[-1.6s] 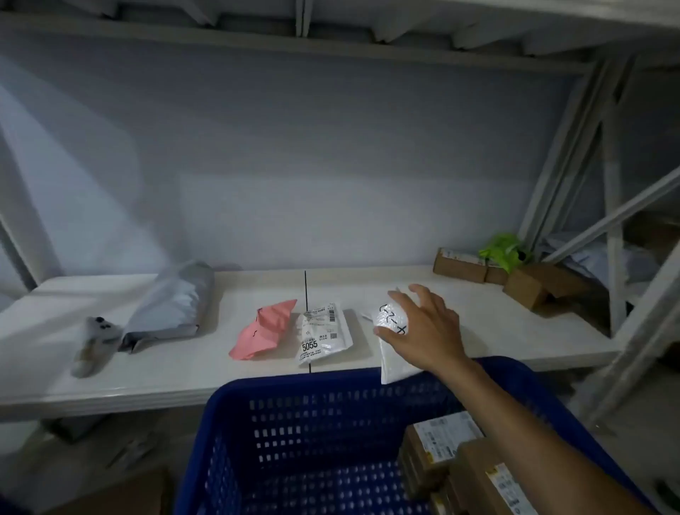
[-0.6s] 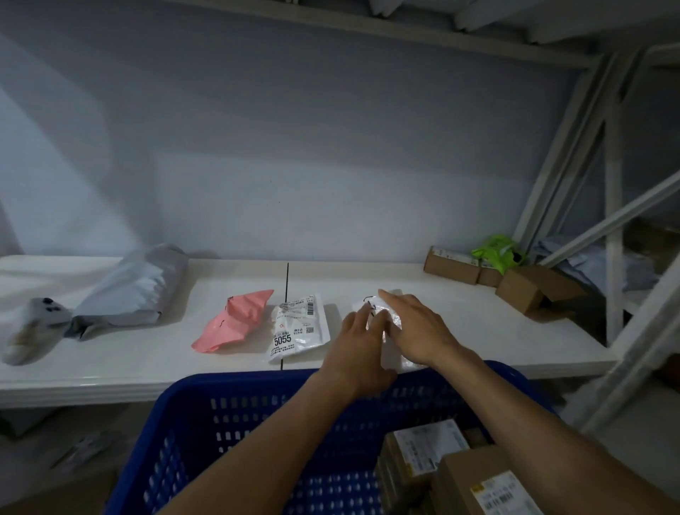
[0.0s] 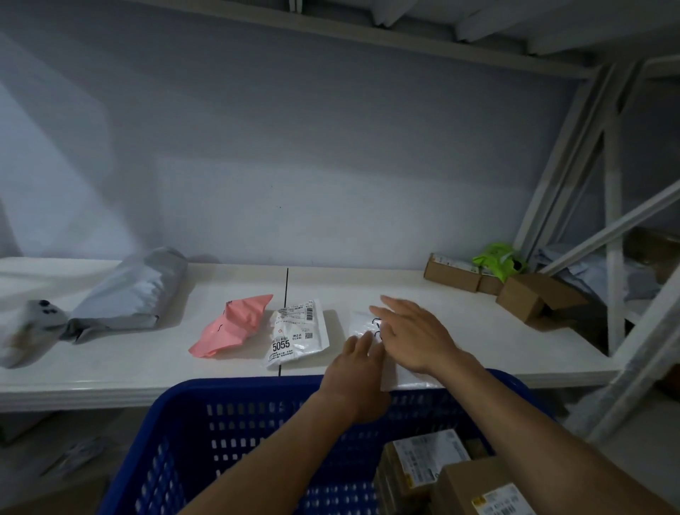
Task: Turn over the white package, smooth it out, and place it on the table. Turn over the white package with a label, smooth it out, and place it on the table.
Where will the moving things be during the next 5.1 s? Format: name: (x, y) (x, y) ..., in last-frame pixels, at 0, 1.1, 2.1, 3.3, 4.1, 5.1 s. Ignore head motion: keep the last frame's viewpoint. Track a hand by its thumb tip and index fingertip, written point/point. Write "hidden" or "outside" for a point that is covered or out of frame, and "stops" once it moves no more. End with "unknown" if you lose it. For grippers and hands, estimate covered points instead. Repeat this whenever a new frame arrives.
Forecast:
white package with handwritten numbers: (390, 348) (388, 360) (385, 360) (373, 335) stops
left hand: (384, 395)/(384, 337) (401, 421)/(395, 363) (401, 422)/(395, 363) (389, 407)/(369, 350) (387, 416)/(369, 351) (330, 384)/(309, 333)
right hand: (385, 320)/(374, 302) (378, 336)/(383, 323) (389, 339)/(390, 324) (402, 366)/(407, 348) (372, 345)/(383, 325) (303, 326)/(299, 313)

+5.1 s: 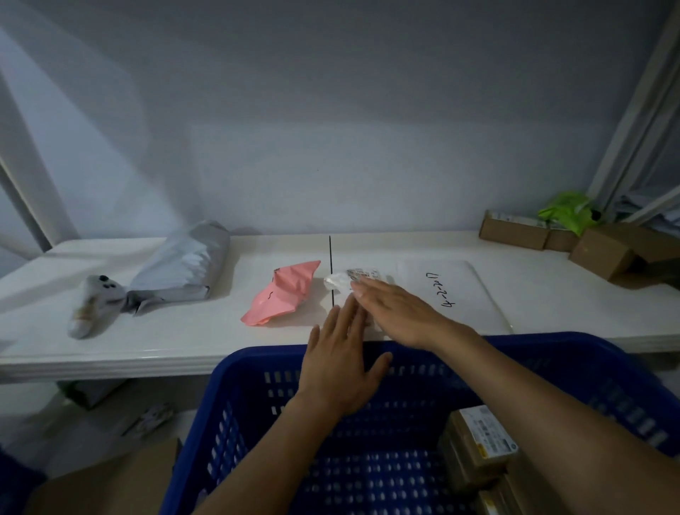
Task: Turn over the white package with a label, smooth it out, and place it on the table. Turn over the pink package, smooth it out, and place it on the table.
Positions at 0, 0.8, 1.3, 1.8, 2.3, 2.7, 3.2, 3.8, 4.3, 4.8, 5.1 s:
small white package with printed label: (359, 297) (362, 303) (353, 305) (363, 309) (360, 307) (360, 307) (354, 310) (328, 307) stops
pink package: (282, 294) (282, 294) (282, 294) (282, 294) (282, 294) (282, 294) (282, 294) (287, 301) (290, 307) (295, 310) (300, 311)
left hand: (391, 350)/(363, 297) (386, 364)/(362, 310) (384, 366)/(361, 312) (385, 369)/(360, 313) (384, 366)/(356, 310) (383, 369)/(356, 308) (383, 371)/(358, 311) (347, 374)/(349, 346) (297, 335)/(287, 307) (306, 346)/(291, 315) (311, 349)/(288, 303)
right hand: (358, 289)/(350, 278) (341, 293)/(341, 282) (329, 293)/(335, 284) (370, 296)/(373, 283) (387, 346)/(379, 323) (362, 318)/(358, 302) (349, 289)/(364, 282) (274, 312)/(276, 299) (279, 309)/(276, 287) (286, 286)/(298, 275) (255, 294)/(276, 294)

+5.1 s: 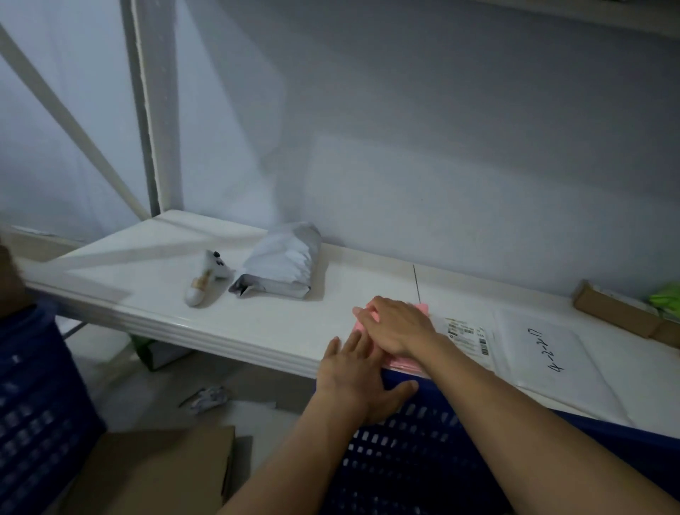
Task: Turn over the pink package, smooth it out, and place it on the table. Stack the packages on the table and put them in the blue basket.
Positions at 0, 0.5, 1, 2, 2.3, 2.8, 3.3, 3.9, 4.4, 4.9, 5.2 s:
small white package with printed label: (463, 342) (463, 342) (463, 342) (463, 342) (463, 342) (463, 342) hidden hidden (513, 327) (552, 363) (544, 362)
pink package: (393, 337) (387, 336) (389, 335) (392, 332) (395, 323) (460, 298) (468, 353) (460, 358) (505, 321) (544, 358) (536, 356)
left hand: (414, 382)/(390, 326) (414, 384)/(390, 328) (413, 391)/(394, 337) (425, 410)/(407, 354) (417, 423)/(407, 359) (411, 428)/(404, 356) (416, 428)/(405, 356) (409, 434)/(396, 362) (421, 426)/(405, 360) stops
right hand: (359, 308)/(371, 313) (368, 298)/(378, 285) (404, 319)/(408, 300) (404, 327)/(418, 323) (397, 304)/(407, 314) (484, 263)/(480, 277) (479, 326)/(496, 339) (444, 352)/(481, 352) (489, 322)/(508, 322) (527, 351)/(579, 358) (516, 358)/(581, 352)

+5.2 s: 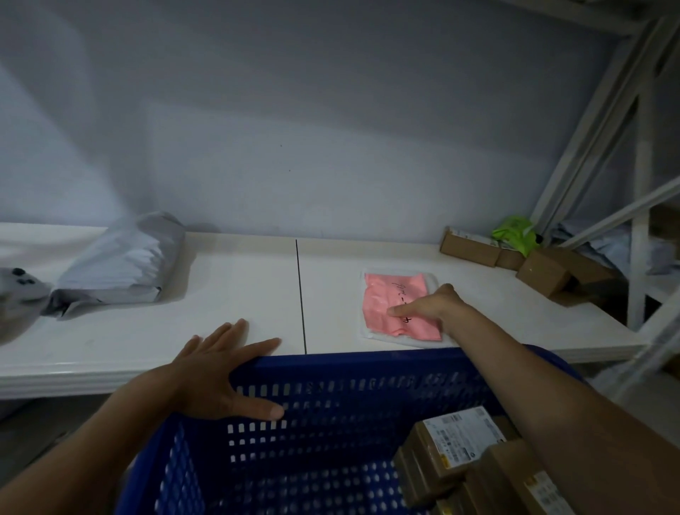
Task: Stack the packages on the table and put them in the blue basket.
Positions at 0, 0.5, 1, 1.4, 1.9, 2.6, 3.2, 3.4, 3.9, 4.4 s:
white package with handwritten numbers: (406, 312) (366, 320) (343, 370) (317, 487) outside outside outside stops
small white package with printed label: (402, 310) (357, 314) (328, 378) outside outside outside hidden hidden hidden hidden
pink package: (401, 306) (365, 299) (355, 358) (328, 499) outside outside outside stops
left hand: (277, 413)/(277, 342) (279, 399)/(280, 341) (283, 412)/(277, 337) (253, 428)/(260, 371) (250, 403)/(249, 409) (253, 396)/(250, 408) (257, 397)/(251, 411) (258, 396)/(253, 409) (259, 396)/(252, 412) (260, 400)/(253, 416)
right hand: (383, 312)/(440, 292) (355, 310)/(377, 297) (345, 382)/(354, 349) outside/(322, 488) outside outside/(313, 514) outside outside (282, 505)/outside outside

